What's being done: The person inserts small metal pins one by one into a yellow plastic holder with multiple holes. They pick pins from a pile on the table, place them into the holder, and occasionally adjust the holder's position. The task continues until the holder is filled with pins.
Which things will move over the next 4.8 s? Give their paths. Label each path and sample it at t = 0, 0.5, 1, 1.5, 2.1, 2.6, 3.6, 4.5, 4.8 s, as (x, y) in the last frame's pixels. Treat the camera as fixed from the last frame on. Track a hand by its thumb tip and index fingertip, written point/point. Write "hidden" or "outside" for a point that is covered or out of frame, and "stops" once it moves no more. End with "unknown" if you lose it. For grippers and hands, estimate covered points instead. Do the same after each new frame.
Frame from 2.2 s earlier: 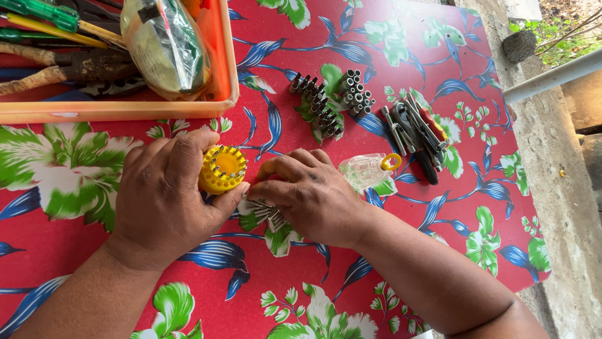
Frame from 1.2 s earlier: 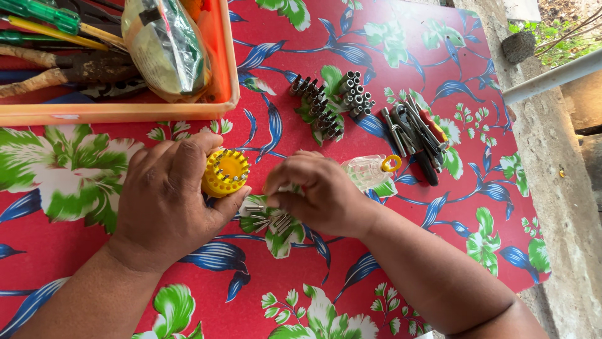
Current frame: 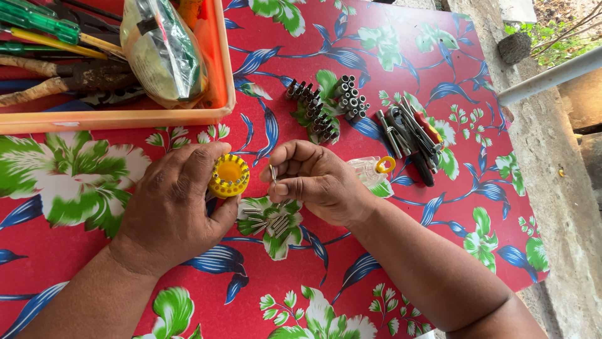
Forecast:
yellow plastic pin holder: (229, 176) (231, 179) (234, 179) (237, 180) (239, 182) (229, 175) (232, 178) (237, 183) (232, 178)
small metal pin: (273, 174) (272, 175) (268, 178) (260, 185) (262, 184) hidden hidden hidden hidden
small metal pin: hidden hidden hidden hidden hidden hidden (257, 185) (273, 191) hidden
left hand: (234, 196)/(223, 143) (239, 198)/(224, 149) (241, 196)/(225, 151) (242, 197)/(224, 153) (246, 202)/(226, 156) (237, 193)/(213, 149) (237, 201)/(224, 151) (248, 202)/(224, 161) (239, 197)/(217, 156)
right hand: (283, 183)/(275, 163) (283, 175)/(267, 171) (284, 173)/(269, 175) (277, 187)/(270, 180) (268, 191)/(275, 184) (286, 197)/(272, 188) (270, 196)/(263, 192) (274, 188)/(277, 181) (275, 201)/(268, 192)

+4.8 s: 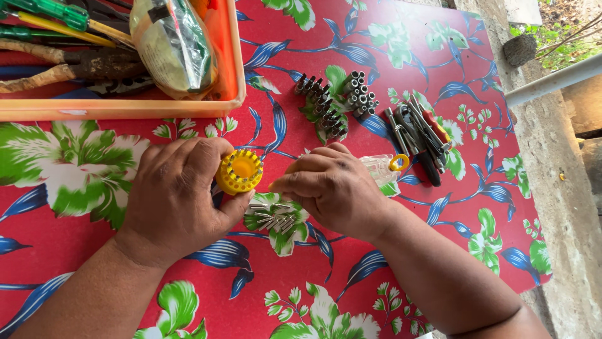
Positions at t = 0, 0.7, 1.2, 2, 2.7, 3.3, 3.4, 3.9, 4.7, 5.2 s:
small metal pin: hidden (274, 207) (275, 183) (272, 180) hidden hidden hidden hidden hidden hidden
small metal pin: hidden hidden hidden hidden hidden hidden hidden (267, 195) (272, 178) (275, 178)
left hand: (246, 191)/(225, 149) (246, 189)/(226, 144) (242, 191)/(234, 132) (259, 195)/(248, 148) (245, 192)/(230, 142) (244, 191)/(231, 142) (245, 191)/(231, 143) (246, 192)/(231, 143) (250, 194)/(233, 150) (253, 195)/(236, 152)
right hand: (282, 196)/(276, 188) (283, 214)/(283, 204) (280, 189)/(282, 180) (278, 186)/(282, 175) (272, 210)/(254, 202) (272, 210)/(270, 202) (273, 203)/(273, 196) (281, 205)/(274, 197) (286, 177)/(286, 175) (282, 182)/(290, 174)

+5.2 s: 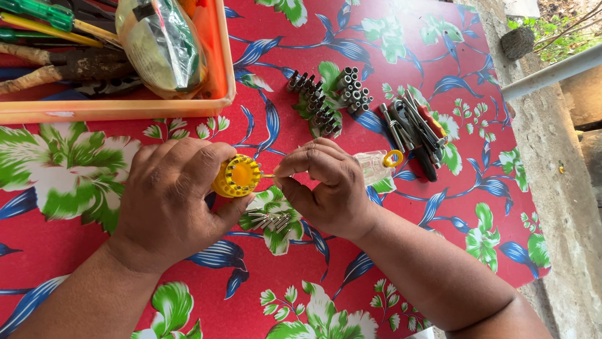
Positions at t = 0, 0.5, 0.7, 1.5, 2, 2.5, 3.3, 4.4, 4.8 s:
small metal pin: hidden hidden hidden hidden hidden (281, 170) (264, 176) (258, 177) hidden
left hand: (247, 194)/(228, 151) (255, 194)/(236, 155) (256, 196)/(235, 155) (238, 188)/(217, 142) (237, 190)/(217, 143) (242, 190)/(221, 145) (260, 203)/(218, 158) stops
right hand: (276, 180)/(284, 172) (276, 188)/(280, 180) (273, 189)/(276, 184) (279, 225)/(237, 218) (265, 223)/(255, 210) (289, 172)/(276, 160) (275, 184)/(275, 177) (268, 188)/(268, 177) (267, 192)/(261, 175)

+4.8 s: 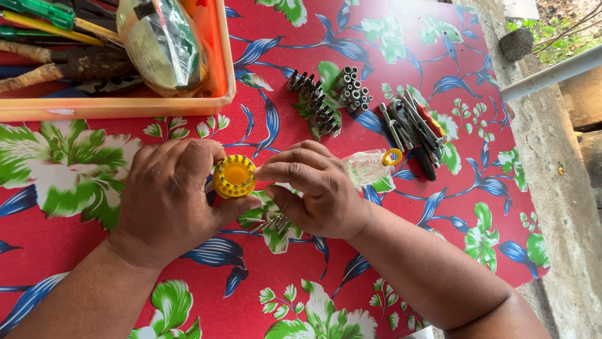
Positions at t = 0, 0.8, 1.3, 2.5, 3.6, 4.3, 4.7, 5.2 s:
left hand: (261, 202)/(214, 156) (248, 195)/(216, 145) (246, 191)/(214, 143) (246, 198)/(234, 152) (242, 192)/(223, 144) (240, 191)/(217, 146) (248, 193)/(223, 150) (252, 194)/(229, 154)
right hand: (267, 191)/(262, 173) (265, 215)/(255, 211) (266, 250)/(253, 239) (270, 187)/(278, 172) (268, 196)/(268, 187) (265, 208)/(260, 203) (272, 180)/(272, 175) (268, 187)/(277, 177)

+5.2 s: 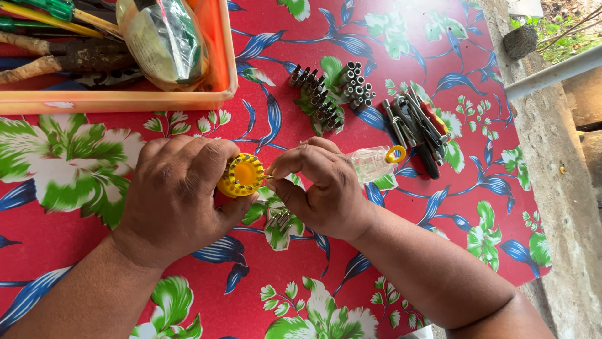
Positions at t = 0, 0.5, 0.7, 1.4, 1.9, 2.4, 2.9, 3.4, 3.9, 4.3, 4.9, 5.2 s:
yellow plastic pin holder: (242, 175) (233, 169) (232, 168) (234, 169) (239, 172) (242, 175) (238, 173) (233, 164) (232, 165) (236, 168) (245, 174) (244, 173)
left hand: (254, 190)/(231, 150) (247, 187)/(222, 146) (244, 186)/(219, 142) (245, 189)/(222, 141) (250, 189)/(228, 146) (254, 187)/(231, 151) (253, 187)/(228, 148) (243, 182)/(219, 141) (240, 183)/(218, 140) (250, 188)/(222, 143) (260, 185)/(236, 147) (258, 184)/(235, 147)
right hand: (270, 184)/(280, 173) (267, 194)/(265, 172) (269, 221)/(266, 211) (274, 191)/(275, 186) (274, 185)/(281, 178) (269, 188)/(277, 177) (272, 186)/(270, 182) (283, 232)/(279, 215) (278, 224)/(263, 216) (275, 190)/(274, 186) (271, 191)/(281, 180) (273, 189)/(275, 183)

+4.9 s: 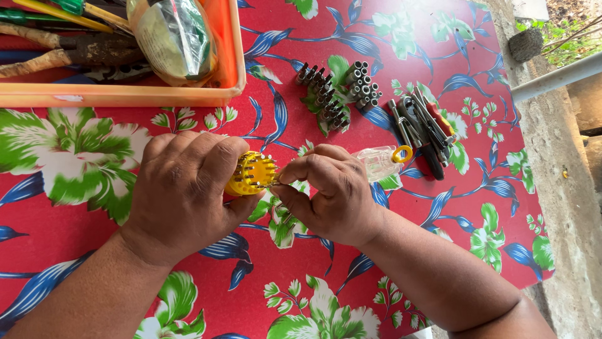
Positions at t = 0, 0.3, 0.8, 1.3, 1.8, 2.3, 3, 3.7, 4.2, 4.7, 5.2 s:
yellow plastic pin holder: (250, 173) (249, 173) (236, 161) (237, 164) (235, 167) (243, 176) (249, 176) (232, 161) (233, 166) (244, 170) (237, 158)
left hand: (265, 185)/(242, 146) (263, 184)/(242, 146) (250, 178)/(223, 134) (248, 183)/(225, 135) (249, 185)/(225, 140) (264, 196)/(228, 151) (268, 200)/(236, 154) (257, 188)/(221, 132) (244, 184)/(226, 125) (248, 185)/(232, 144) (240, 174)/(220, 133)
right hand: (276, 191)/(287, 180) (278, 189)/(280, 183) (292, 204)/(287, 199) (282, 228)/(273, 217) (271, 228)/(272, 216) (276, 194)/(282, 185) (273, 193)/(291, 175) (284, 205)/(282, 201) (293, 234)/(290, 227) (285, 181)/(291, 177) (273, 193)/(266, 174)

